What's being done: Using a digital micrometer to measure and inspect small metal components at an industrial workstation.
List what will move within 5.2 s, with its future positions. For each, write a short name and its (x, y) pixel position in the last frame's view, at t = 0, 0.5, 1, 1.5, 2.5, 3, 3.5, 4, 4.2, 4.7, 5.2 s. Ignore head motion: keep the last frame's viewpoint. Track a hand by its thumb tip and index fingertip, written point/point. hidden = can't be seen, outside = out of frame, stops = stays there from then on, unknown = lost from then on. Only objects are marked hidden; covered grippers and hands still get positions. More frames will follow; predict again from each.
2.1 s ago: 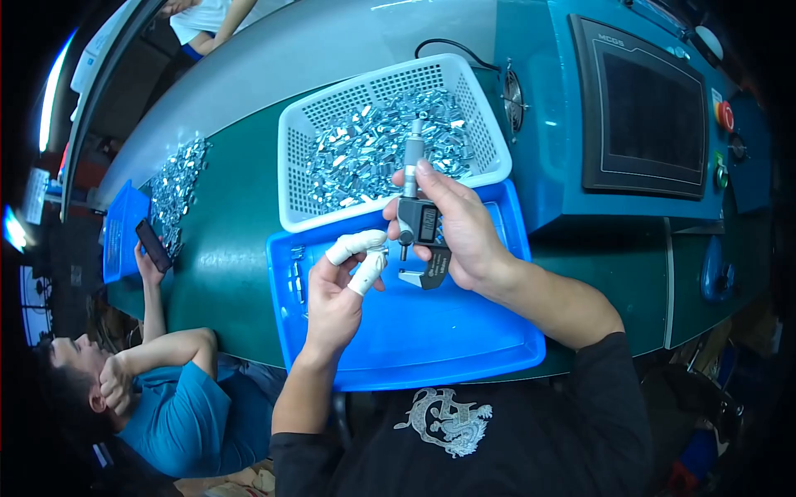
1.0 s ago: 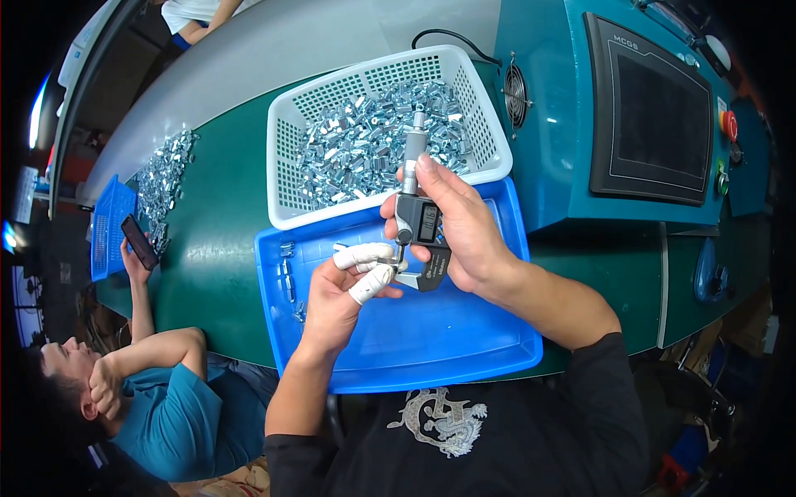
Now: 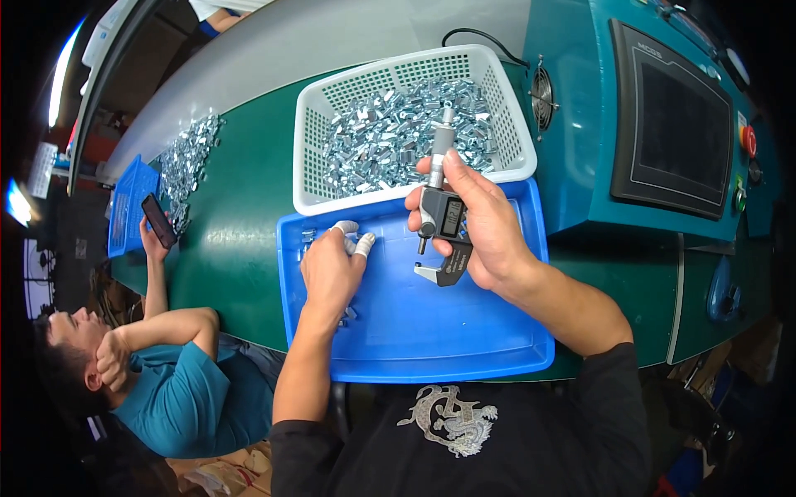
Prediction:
small shiny metal part: (352, 239) (398, 244) (412, 257) (418, 260) (416, 261) (416, 262) hidden hidden hidden hidden hidden
left hand: (367, 243)/(353, 230) (397, 253)/(398, 235) (405, 264)/(408, 241) (410, 265)/(412, 247) (407, 271)/(408, 245) (406, 265)/(412, 246) (367, 217)/(358, 190) (317, 258)/(308, 240) (314, 246)/(313, 241) (332, 263)/(324, 252) (347, 266)/(337, 255)

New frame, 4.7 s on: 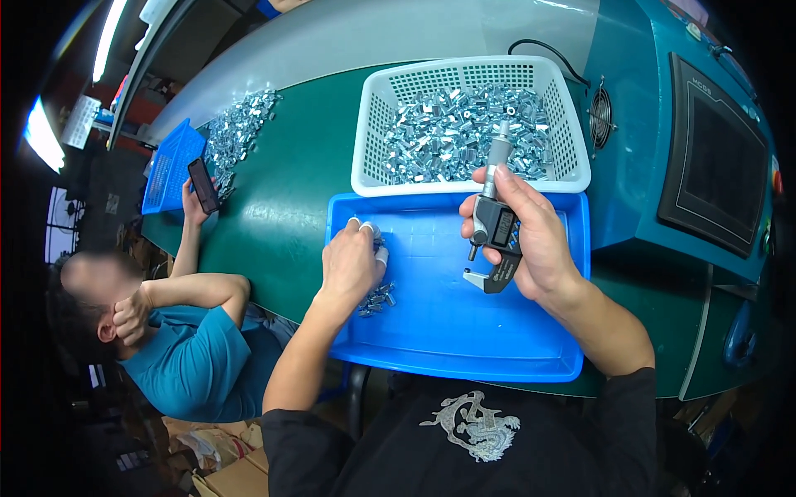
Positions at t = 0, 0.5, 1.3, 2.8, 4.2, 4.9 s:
small shiny metal part: hidden (388, 244) (458, 257) hidden hidden hidden
left hand: (376, 248)/(370, 237) (391, 253)/(383, 241) (443, 260)/(449, 242) (374, 254)/(373, 241) (456, 268)/(462, 247) (446, 262)/(453, 248)

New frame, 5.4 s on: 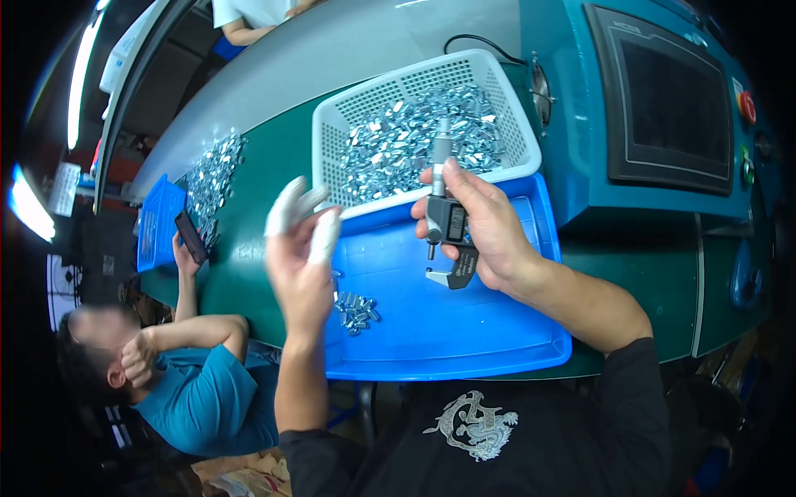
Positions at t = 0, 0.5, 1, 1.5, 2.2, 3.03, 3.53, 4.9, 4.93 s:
digital micrometer: (445, 220) (437, 198) (431, 203) (440, 202) (447, 219) (455, 215) (452, 221) stops
left hand: (330, 215)/(295, 180) (40, 347)/(34, 327) (119, 481)/(109, 469) outside (336, 279)/(337, 265) (417, 261)/(423, 242) (423, 272)/(428, 255) (391, 225)/(390, 205) (382, 220)/(380, 199)
right hand: (453, 160)/(422, 180) (449, 146)/(422, 166) (442, 149)/(414, 170) (447, 152)/(423, 175) (447, 159)/(420, 179) (469, 152)/(432, 172) (462, 157)/(428, 179) stops

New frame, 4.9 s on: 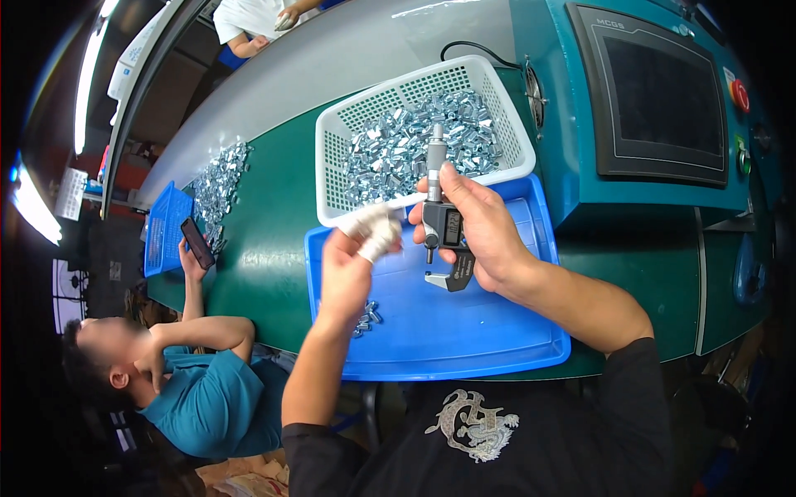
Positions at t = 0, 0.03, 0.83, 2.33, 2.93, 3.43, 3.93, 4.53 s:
left hand: (390, 230)/(389, 210) (381, 224)/(379, 205) (334, 294)/(340, 285) (418, 274)/(426, 260) stops

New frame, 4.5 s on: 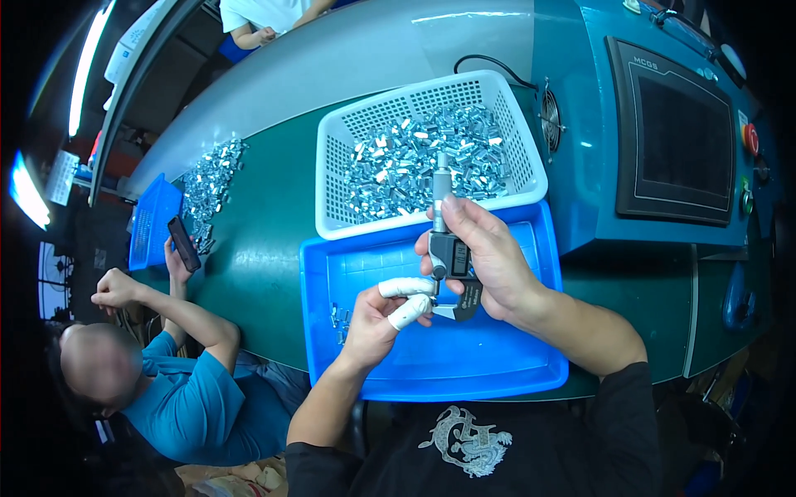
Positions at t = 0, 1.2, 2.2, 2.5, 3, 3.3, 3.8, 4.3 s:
left hand: (422, 301)/(430, 285) (330, 315)/(331, 304) (419, 299)/(422, 276) (423, 302)/(426, 278) (419, 303)/(426, 281) (419, 302)/(424, 285) (345, 251)/(329, 213) (341, 303)/(347, 293)

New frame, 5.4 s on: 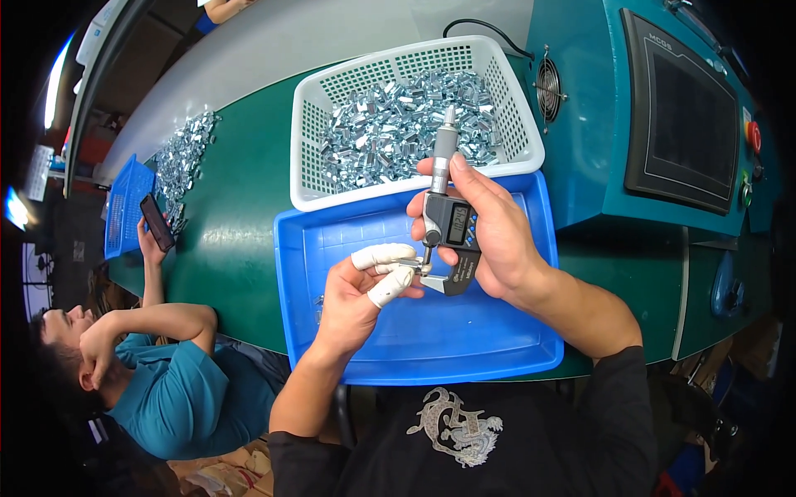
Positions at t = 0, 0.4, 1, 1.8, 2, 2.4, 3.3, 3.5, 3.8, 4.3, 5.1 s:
small shiny metal part: hidden hidden hidden hidden hidden hidden (399, 252) (407, 254) (418, 265) (421, 270) (421, 274)
left hand: (406, 275)/(411, 250) (409, 275)/(414, 250) (404, 278)/(408, 253) (316, 286)/(326, 251) (311, 297)/(325, 277) (306, 303)/(313, 295) (393, 262)/(396, 247) (401, 263)/(404, 247) (405, 270)/(411, 247) (406, 275)/(413, 255) (403, 280)/(412, 258)

